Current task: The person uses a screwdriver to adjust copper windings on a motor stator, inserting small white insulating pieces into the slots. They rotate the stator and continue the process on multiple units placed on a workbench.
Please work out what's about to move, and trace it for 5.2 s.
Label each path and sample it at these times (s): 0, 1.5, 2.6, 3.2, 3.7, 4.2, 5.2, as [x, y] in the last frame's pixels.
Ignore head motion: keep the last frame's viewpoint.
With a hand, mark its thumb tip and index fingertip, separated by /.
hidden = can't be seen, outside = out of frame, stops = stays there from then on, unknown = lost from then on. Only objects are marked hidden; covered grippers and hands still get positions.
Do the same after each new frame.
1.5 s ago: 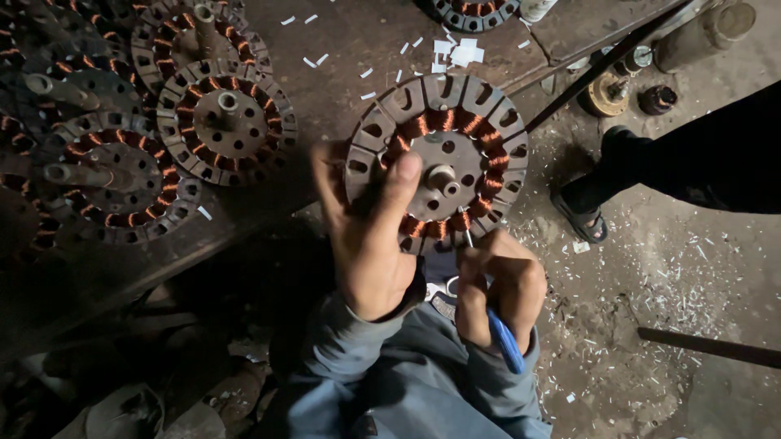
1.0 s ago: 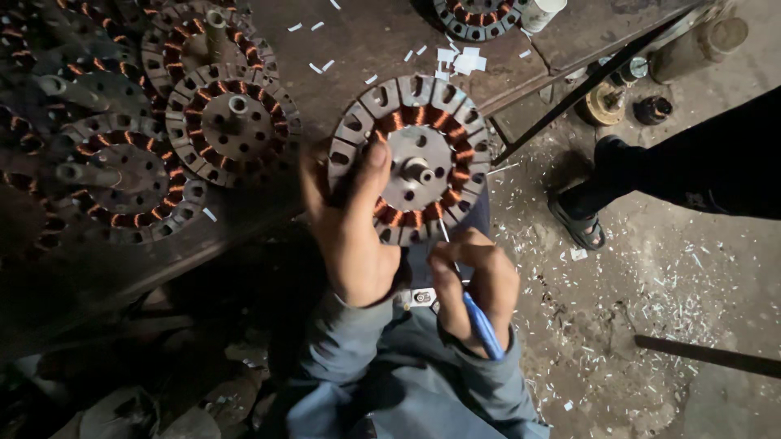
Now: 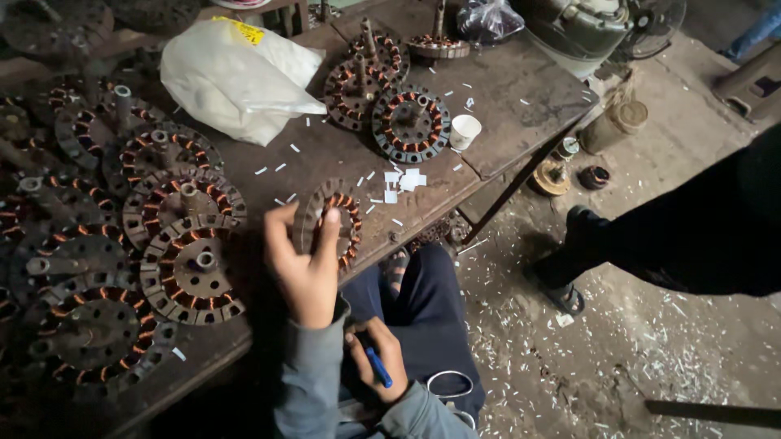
motor stator with copper windings: [330, 227] [328, 217] [335, 228] [351, 209] [355, 214] stops
blue-handled screwdriver: [370, 350] [403, 291] [408, 274] [430, 270] [450, 287] [420, 292] [425, 283]
left hand: [332, 213]/[309, 211] [337, 200]/[343, 178] [335, 217]/[354, 195] [363, 224]/[348, 171] [374, 229]/[373, 193] [379, 228]/[384, 192] [375, 222]/[386, 205]
right hand: [351, 337]/[353, 332] [428, 275]/[388, 269] [428, 236]/[392, 258] [459, 244]/[413, 258] [492, 270]/[440, 270] [456, 293]/[416, 268] [454, 261]/[416, 271]

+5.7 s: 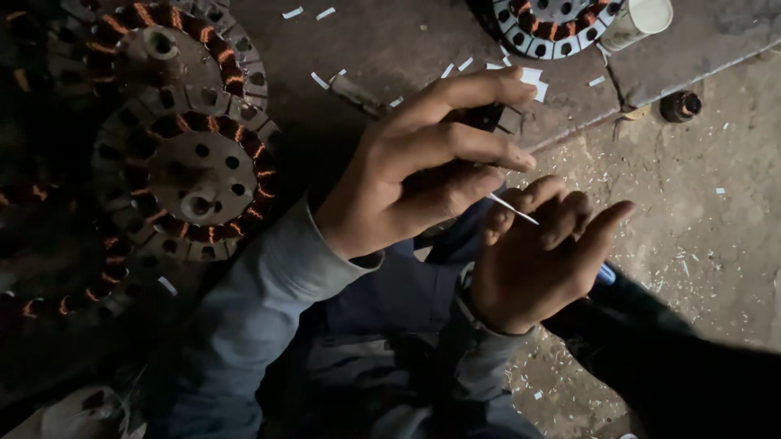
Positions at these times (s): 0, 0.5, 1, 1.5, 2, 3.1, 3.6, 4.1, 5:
motor stator with copper windings: [464, 152] [467, 146] [465, 147] [464, 147] [462, 146] [451, 160] [464, 147] [441, 151] [445, 181]
blue-handled screwdriver: [559, 238] [541, 227] [571, 268] [556, 258] [536, 222] [543, 236] [567, 267] [551, 240] [562, 266]
left hand: [494, 189]/[511, 168] [492, 189]/[512, 169] [496, 186]/[513, 172] [496, 185]/[512, 172] [489, 189]/[507, 173] [449, 140]/[471, 135] [461, 172]/[455, 135] [422, 166]/[419, 132] [443, 203]/[432, 176]
right hand: [633, 217]/[550, 246] [607, 191]/[536, 236] [654, 252]/[559, 265] [637, 248]/[545, 264] [590, 187]/[532, 228] [556, 220]/[529, 225] [572, 229]/[583, 215] [617, 256]/[590, 227] [642, 315]/[609, 276]

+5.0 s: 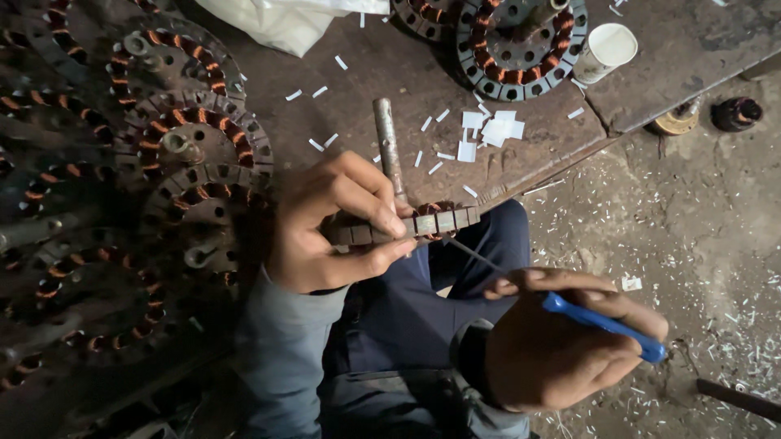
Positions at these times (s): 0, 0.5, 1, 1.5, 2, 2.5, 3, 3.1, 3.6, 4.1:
motor stator with copper windings: [405, 226] [408, 233] [409, 231] [406, 239] [401, 219] [400, 211] [410, 208] [414, 208] [412, 211] [415, 226]
blue-handled screwdriver: [547, 299] [539, 258] [512, 236] [534, 265] [585, 309] [556, 307] [548, 321] [541, 324] [520, 329] [504, 336]
left hand: [409, 245]/[388, 223] [408, 252]/[389, 232] [400, 253]/[378, 238] [398, 261]/[377, 247] [407, 236]/[394, 216] [411, 230]/[401, 205] [425, 229]/[410, 182] [425, 229]/[411, 188] [427, 227]/[408, 199] [435, 248]/[416, 214]
right hand: [631, 347]/[598, 307] [616, 268]/[567, 252] [576, 231]/[537, 228] [607, 279]/[560, 261] [602, 327]/[640, 314] [533, 297]/[558, 285] [525, 308]/[575, 297] [520, 305]/[571, 302] [509, 316]/[578, 328] [501, 322]/[577, 346]

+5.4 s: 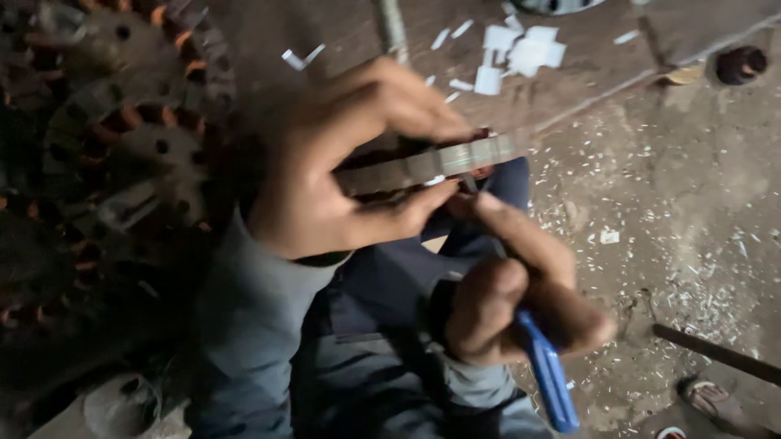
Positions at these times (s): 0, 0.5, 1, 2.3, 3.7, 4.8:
motor stator with copper windings: [427, 165] [413, 141] hidden [419, 153] [417, 155] [422, 173]
blue-handled screwdriver: [519, 307] [478, 298] [443, 290] [517, 292] [517, 298] [551, 295]
left hand: [456, 186]/[456, 132] [420, 163]/[415, 117] unknown
right hand: [508, 281]/[634, 315] [447, 210]/[433, 157] [435, 224]/[424, 171] [509, 277]/[618, 278] [513, 278]/[620, 286] [543, 277]/[615, 258]

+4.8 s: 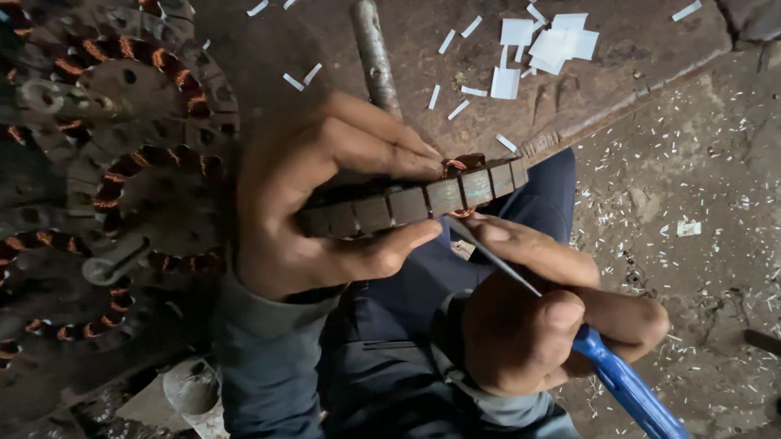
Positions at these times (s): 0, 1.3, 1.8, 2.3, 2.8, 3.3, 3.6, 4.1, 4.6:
motor stator with copper windings: [412, 199] [414, 202] [415, 205] [414, 206] [412, 203] [414, 208] [417, 213] stops
blue-handled screwdriver: [576, 332] [576, 315] [592, 280] [546, 346] [512, 360] [581, 351] [589, 343] [575, 349] [580, 358]
left hand: [439, 231]/[413, 172] [435, 229]/[408, 177] [434, 241]/[408, 184] [435, 241]/[405, 184] [428, 235]/[406, 182] [433, 239]/[411, 187] [432, 247]/[409, 191] [433, 255]/[413, 196] [433, 249]/[416, 196]
right hand: [567, 310]/[660, 291] [571, 280]/[571, 283] [589, 249]/[573, 264] [554, 330]/[684, 336] [511, 345]/[633, 360] [582, 332]/[718, 334] [587, 315]/[718, 313] [569, 315]/[723, 325] [570, 333]/[711, 329]

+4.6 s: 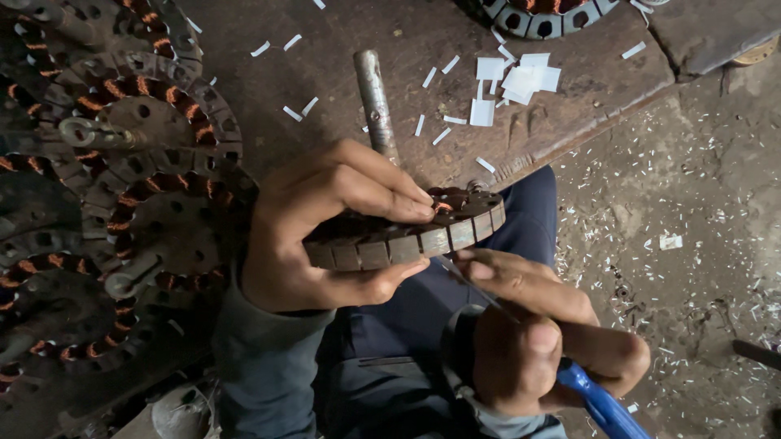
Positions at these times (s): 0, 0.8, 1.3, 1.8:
right hand: [547, 337]/[665, 326] [561, 340]/[530, 285] [555, 338]/[655, 325] [541, 341]/[666, 349]

